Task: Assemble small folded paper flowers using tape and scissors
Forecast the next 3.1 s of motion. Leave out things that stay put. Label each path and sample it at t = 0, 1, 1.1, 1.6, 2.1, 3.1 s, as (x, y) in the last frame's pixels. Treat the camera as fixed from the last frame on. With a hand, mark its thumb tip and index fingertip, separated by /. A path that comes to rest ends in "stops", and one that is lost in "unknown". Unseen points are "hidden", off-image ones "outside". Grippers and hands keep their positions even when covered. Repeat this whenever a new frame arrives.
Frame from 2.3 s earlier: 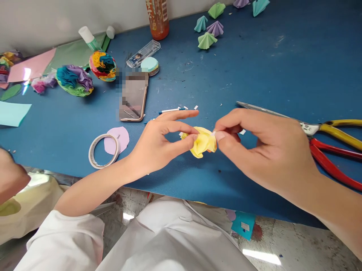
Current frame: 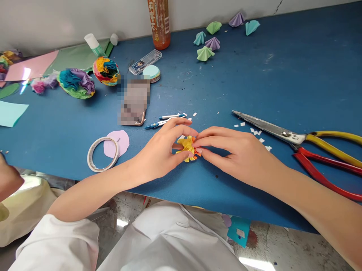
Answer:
left hand: (190, 152)/(199, 139) (175, 145)/(182, 143) (177, 146)/(181, 145) (186, 153)/(179, 154) (184, 148)/(185, 147) (184, 147)/(189, 144)
right hand: (202, 146)/(191, 150) (197, 146)/(190, 147) (197, 147)/(191, 146) (198, 149)/(192, 147) (197, 151)/(193, 151) (203, 154)/(199, 149)

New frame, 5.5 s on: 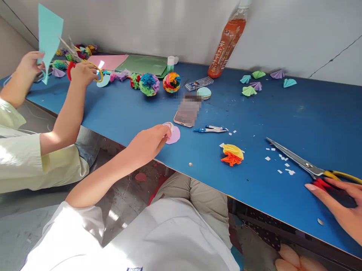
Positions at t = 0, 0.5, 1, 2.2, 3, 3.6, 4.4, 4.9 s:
white tape roll: (168, 131) (185, 143) (194, 151) (194, 162) (194, 163) (198, 157) (206, 183) (178, 155)
scissors with red and yellow handles: (315, 172) (318, 172) (313, 190) (255, 177) (245, 181) (248, 181) (272, 205) (328, 203)
left hand: (165, 138)/(168, 139) (182, 151)/(174, 150) (196, 147)/(198, 152) (193, 162)/(209, 159) (196, 169)/(202, 154) (199, 168)/(213, 139) (202, 167)/(208, 143) (202, 151)/(199, 148)

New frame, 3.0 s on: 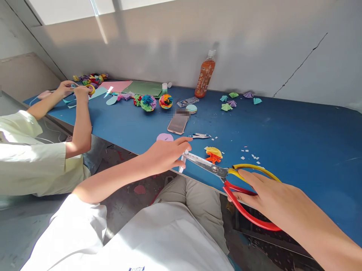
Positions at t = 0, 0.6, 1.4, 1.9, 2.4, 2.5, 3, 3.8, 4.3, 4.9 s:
white tape roll: (183, 161) (186, 157) (195, 180) (170, 156) (168, 154) stops
scissors with red and yellow handles: (222, 173) (225, 173) (246, 192) (288, 189) (285, 192) (277, 180) (276, 175) stops
small white piece of tape: hidden hidden hidden (187, 149) (205, 161) (205, 161) (231, 148) hidden hidden hidden
left hand: (182, 162)/(186, 150) (184, 161)/(193, 139) (188, 163)/(192, 144) (186, 148)/(185, 147) (204, 162)/(203, 155) (205, 161)/(203, 148) (228, 145)/(231, 146) (213, 151)/(214, 150) (214, 152)/(215, 153) (214, 156)/(217, 154)
right hand: (235, 185)/(233, 175) (243, 184)/(242, 176) (250, 203)/(250, 193) (295, 204)/(299, 202) (290, 199)/(299, 197) (286, 190)/(296, 188) (235, 147)/(232, 146) (226, 154)/(223, 157) (222, 153)/(216, 156) (218, 154)/(217, 157)

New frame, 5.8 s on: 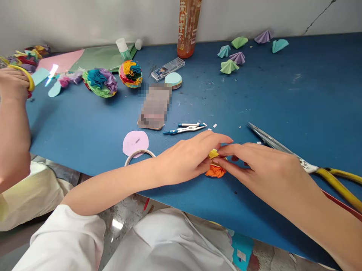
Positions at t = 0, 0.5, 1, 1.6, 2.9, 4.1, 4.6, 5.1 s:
yellow and orange paper flower: (215, 165) (219, 166) (219, 160) (228, 147) (223, 161) (227, 165) (229, 164) (235, 158)
left hand: (208, 158)/(231, 146) (211, 160)/(238, 144) (210, 154)/(232, 140) (217, 146)/(220, 134) (217, 155)/(217, 149) (221, 159)/(219, 155) (220, 157)/(218, 153) (217, 150)/(217, 146)
right hand: (220, 155)/(223, 155) (223, 153)/(220, 153) (232, 149)/(226, 152) (241, 144)/(241, 148) (224, 158)/(224, 161) (228, 157)/(226, 163) (236, 156)/(235, 164) (248, 140)/(258, 149)

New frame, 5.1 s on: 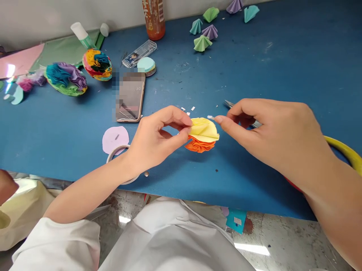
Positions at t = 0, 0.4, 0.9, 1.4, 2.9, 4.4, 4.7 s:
yellow and orange paper flower: (202, 135) (203, 135) (202, 135) (199, 135) (198, 126) (199, 119) (200, 122)
left hand: (190, 130)/(189, 126) (190, 133)/(191, 128) (189, 132)/(199, 126) (201, 154)/(204, 133) (204, 138)/(196, 123) (195, 124)/(188, 102) (200, 126)/(188, 104)
right hand: (220, 116)/(231, 123) (205, 142)/(199, 125) (204, 148)/(193, 119) (211, 141)/(198, 127) (205, 134)/(205, 129) (223, 112)/(211, 111) (216, 114)/(207, 106)

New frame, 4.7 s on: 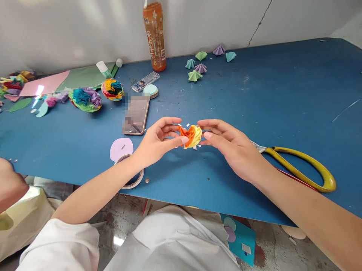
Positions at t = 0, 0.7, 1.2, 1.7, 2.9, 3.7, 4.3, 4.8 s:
yellow and orange paper flower: (191, 136) (192, 139) (192, 140) (190, 140) (190, 136) (182, 145) (183, 143) (182, 141)
left hand: (190, 139)/(182, 122) (185, 136)/(185, 127) (188, 140)/(184, 126) (186, 133)/(182, 126) (191, 147)/(186, 128) (176, 137)/(177, 124) (177, 134)/(183, 129) (182, 147)/(190, 134)
right hand: (202, 131)/(196, 125) (198, 138)/(193, 127) (197, 139)/(192, 128) (195, 140)/(191, 128) (194, 142)/(190, 131) (211, 121)/(206, 133) (226, 128)/(216, 135) unknown

